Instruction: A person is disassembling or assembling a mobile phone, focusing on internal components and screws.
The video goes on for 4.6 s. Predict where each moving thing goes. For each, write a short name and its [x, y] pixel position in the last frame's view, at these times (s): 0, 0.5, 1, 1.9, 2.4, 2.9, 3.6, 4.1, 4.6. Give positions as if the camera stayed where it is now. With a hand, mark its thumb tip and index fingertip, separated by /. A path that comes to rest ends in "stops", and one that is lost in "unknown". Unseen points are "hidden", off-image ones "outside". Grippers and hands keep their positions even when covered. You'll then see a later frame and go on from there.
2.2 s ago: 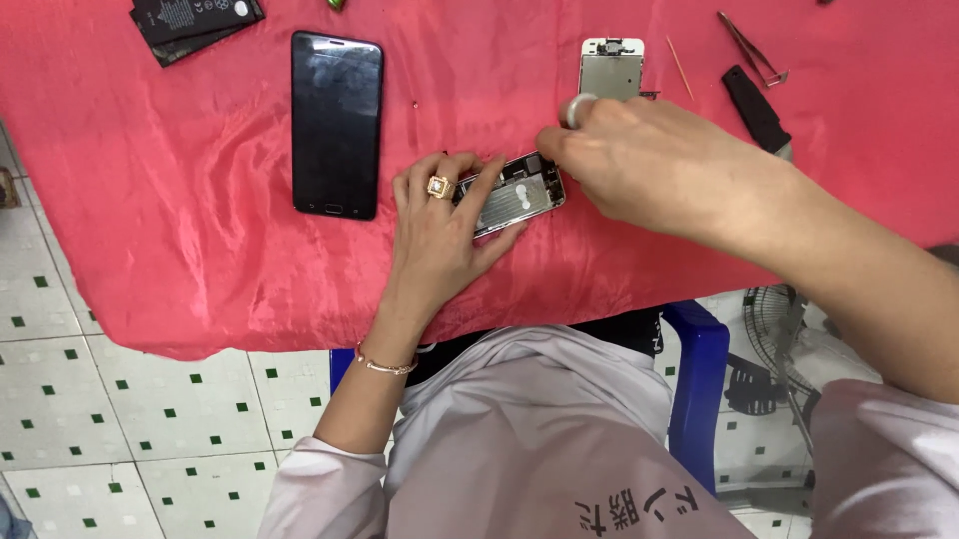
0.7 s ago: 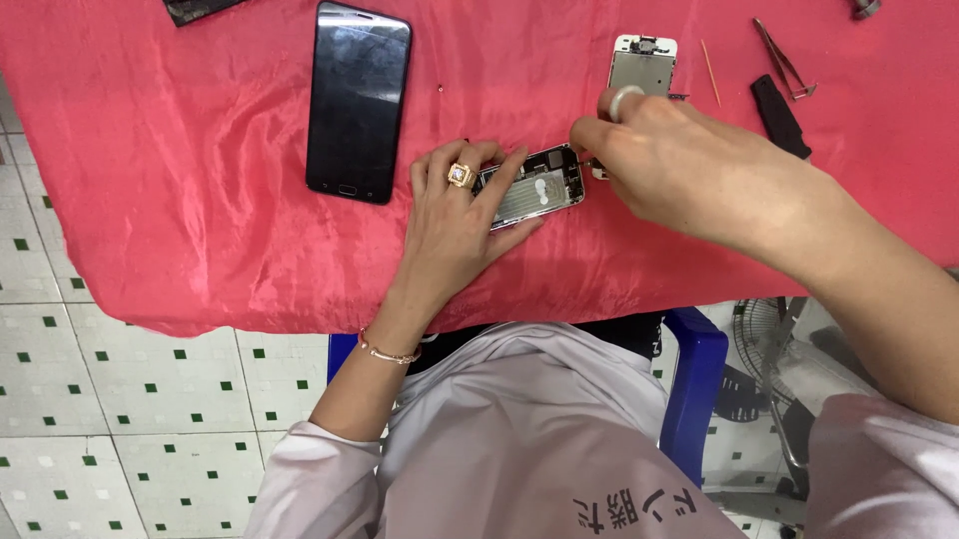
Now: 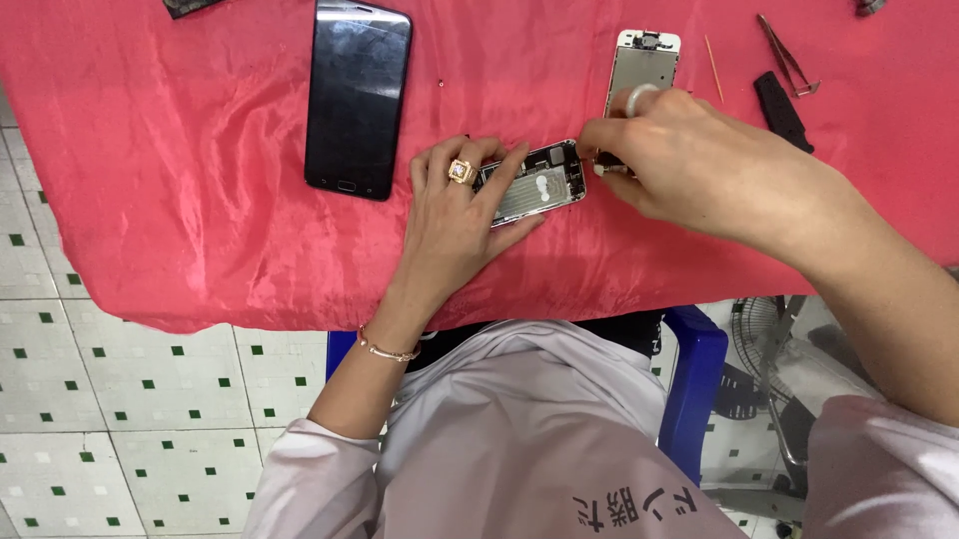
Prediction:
opened phone chassis: [530, 184] [530, 185] [532, 185] [567, 184] [567, 184] [537, 178] [522, 181] stops
black precision screwdriver: [607, 159] [619, 153] [636, 157] [756, 125] [768, 152] [649, 179] [595, 178] stops
left hand: [543, 209]/[523, 146] [544, 210]/[524, 147] [544, 209]/[525, 145] [647, 121]/[637, 116] [589, 126]/[594, 100] [540, 207]/[521, 148] [533, 207]/[515, 148] stops
right hand: [606, 166]/[593, 160] [604, 158]/[602, 159] [631, 167]/[610, 155] [732, 134]/[730, 120] [740, 155]/[725, 153] [635, 187]/[623, 170] [605, 181]/[626, 197] [610, 170]/[628, 187] [644, 183]/[613, 196]

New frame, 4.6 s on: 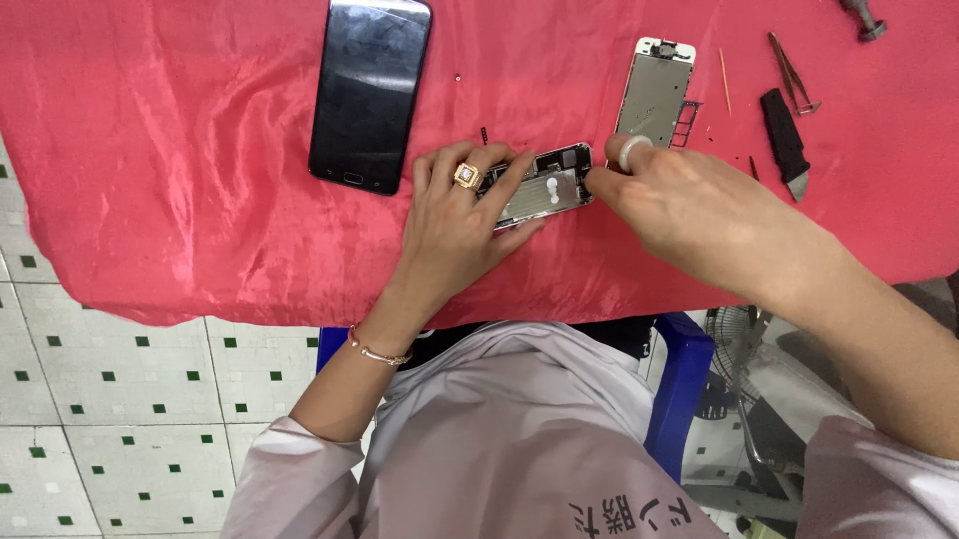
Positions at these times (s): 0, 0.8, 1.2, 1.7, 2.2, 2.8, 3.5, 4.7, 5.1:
black precision screwdriver: [605, 181] [607, 184] [609, 179] [613, 186] [610, 184] [608, 185] [620, 185] [652, 187] [656, 182]
right hand: [661, 190]/[628, 201] [632, 184]/[635, 189] [677, 182]/[632, 186] [623, 189]/[625, 193] [672, 185]/[622, 183] [685, 189]/[620, 183] [625, 197]/[626, 186] [645, 197]/[628, 172] [639, 193]/[628, 175]

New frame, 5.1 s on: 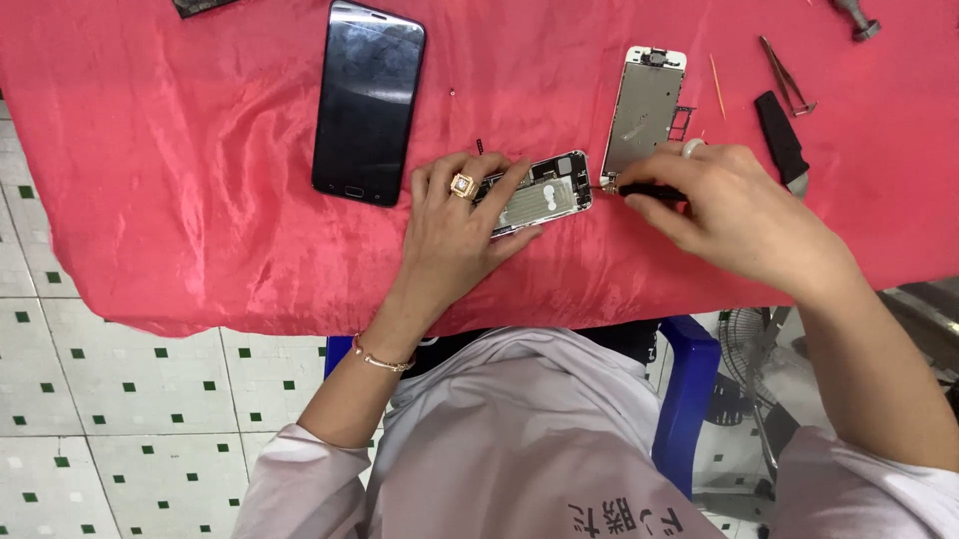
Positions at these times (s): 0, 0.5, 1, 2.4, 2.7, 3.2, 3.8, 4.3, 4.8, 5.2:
opened phone chassis: [535, 193] [537, 193] [540, 200] [547, 201] [576, 214] [569, 226] [546, 210] [538, 209] stops
black precision screwdriver: [646, 190] [654, 193] [651, 202] [645, 224] [698, 217] [743, 221] [651, 210] [629, 196] stops
left hand: [541, 221]/[527, 160] [544, 221]/[528, 160] [551, 221]/[530, 163] [578, 210]/[572, 176] [612, 186]/[613, 179] [634, 132]/[649, 110] [555, 245]/[535, 165] [540, 244]/[525, 176] stops
right hand: [629, 202]/[618, 184] [637, 202]/[623, 184] [635, 209]/[627, 184] [625, 220]/[617, 201] [674, 211]/[668, 190] [718, 216]/[721, 198] [640, 210]/[633, 193] [616, 203]/[611, 186] stops

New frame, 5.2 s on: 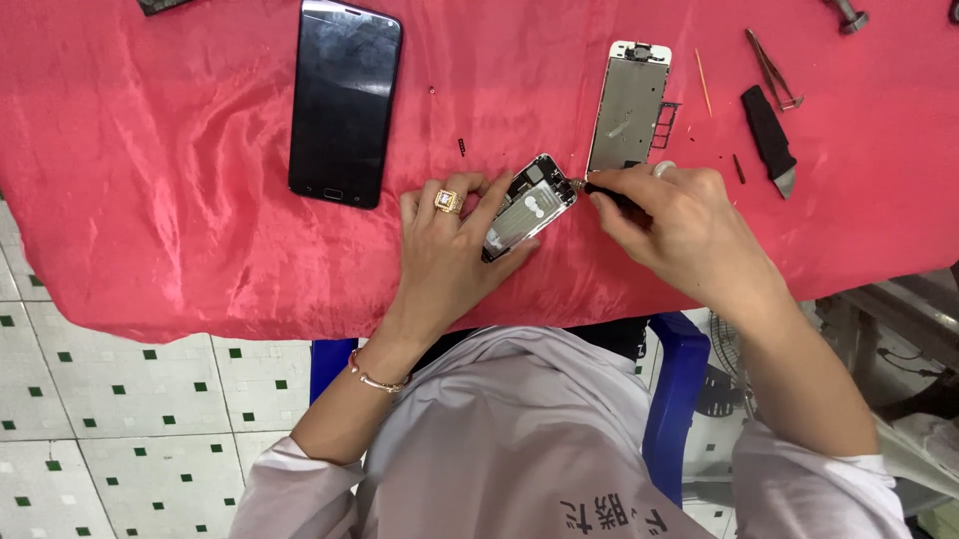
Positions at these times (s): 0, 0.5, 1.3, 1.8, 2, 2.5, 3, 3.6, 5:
opened phone chassis: [524, 210] [523, 211] [520, 215] [520, 214] [520, 213] [518, 213] [519, 213] [520, 213] [551, 225]
black precision screwdriver: [614, 198] [594, 194] [563, 189] [577, 187] [575, 183] [578, 187] [578, 182] [589, 185] [662, 183]
left hand: [527, 244]/[510, 176] [536, 236]/[508, 174] [532, 237]/[505, 178] [533, 239]/[505, 177] [532, 238]/[504, 177] [532, 239]/[504, 178] [532, 238]/[504, 177] [533, 237]/[505, 177] [594, 175]/[583, 166]
right hand: [598, 204]/[593, 190] [601, 180]/[627, 207] [578, 197]/[604, 199] [594, 189]/[582, 180] [582, 189]/[583, 179] [583, 195]/[585, 178] [588, 186]/[580, 170] [571, 187]/[581, 171] [654, 188]/[636, 166]

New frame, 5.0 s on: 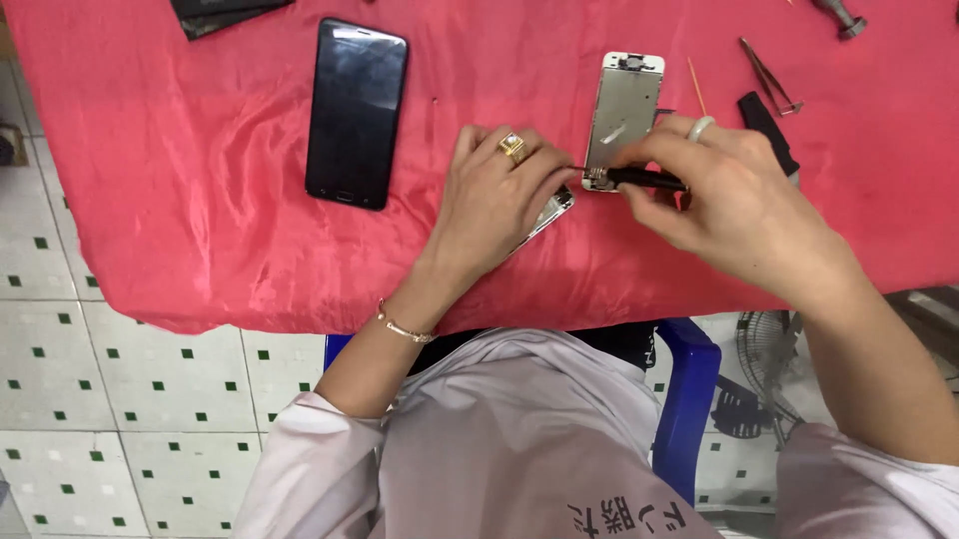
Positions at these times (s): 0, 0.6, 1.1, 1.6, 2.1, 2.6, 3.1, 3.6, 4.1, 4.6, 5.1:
opened phone chassis: [536, 219] [536, 219] [520, 212] [515, 210] [516, 210] [517, 211] [512, 212] stops
black precision screwdriver: [637, 177] [724, 175] [622, 198] [611, 192] [611, 191] hidden hidden hidden [564, 191] stops
left hand: [577, 171]/[568, 164] [581, 141]/[577, 123] [531, 247]/[504, 188] [522, 241]/[499, 187] [524, 241]/[499, 186] [525, 242]/[501, 189] [524, 240]/[495, 189] [517, 248]/[499, 191] stops
right hand: [630, 182]/[612, 160] [700, 180]/[688, 161] [600, 207]/[600, 190] [593, 199]/[588, 183] [591, 198]/[587, 184] [589, 196]/[600, 205] [578, 213]/[581, 187] [596, 200]/[584, 195] [587, 198]/[583, 196] [575, 204]/[585, 190] [576, 210]/[581, 201]

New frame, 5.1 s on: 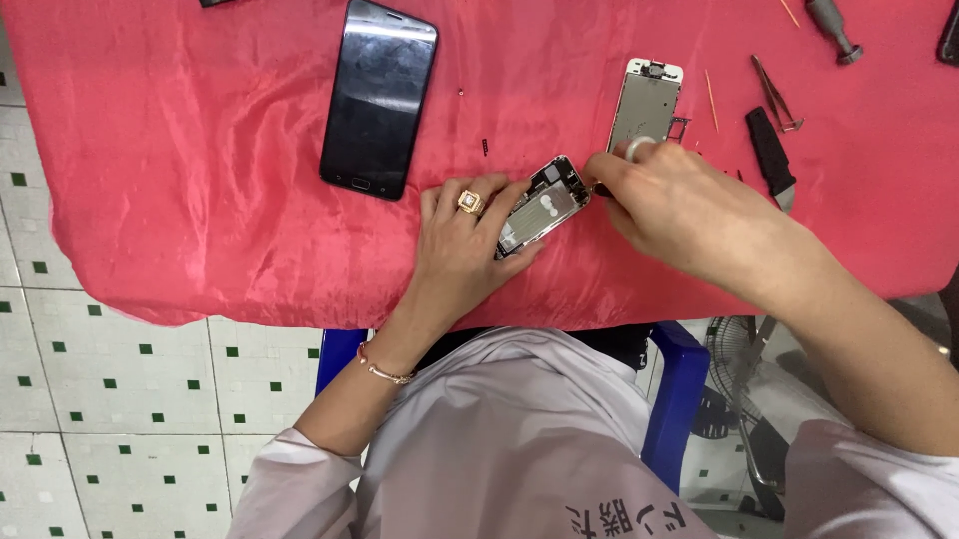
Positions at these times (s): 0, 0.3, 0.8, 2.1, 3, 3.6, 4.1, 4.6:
black precision screwdriver: [602, 189] [601, 190] [613, 190] [632, 192] [629, 190] [645, 193] [648, 200] [649, 225]
left hand: [535, 245]/[528, 184] [534, 244]/[527, 183] [540, 239]/[525, 181] [545, 234]/[530, 180] [544, 236]/[529, 179] [548, 232]/[533, 176] [547, 233]/[533, 178] [539, 224]/[533, 164]
right hand: [607, 207]/[611, 199] [606, 206]/[608, 194] [615, 197]/[605, 179] [628, 200]/[610, 182] [610, 200]/[609, 180] [627, 196]/[619, 183] [629, 210]/[625, 188] [717, 182]/[725, 168]

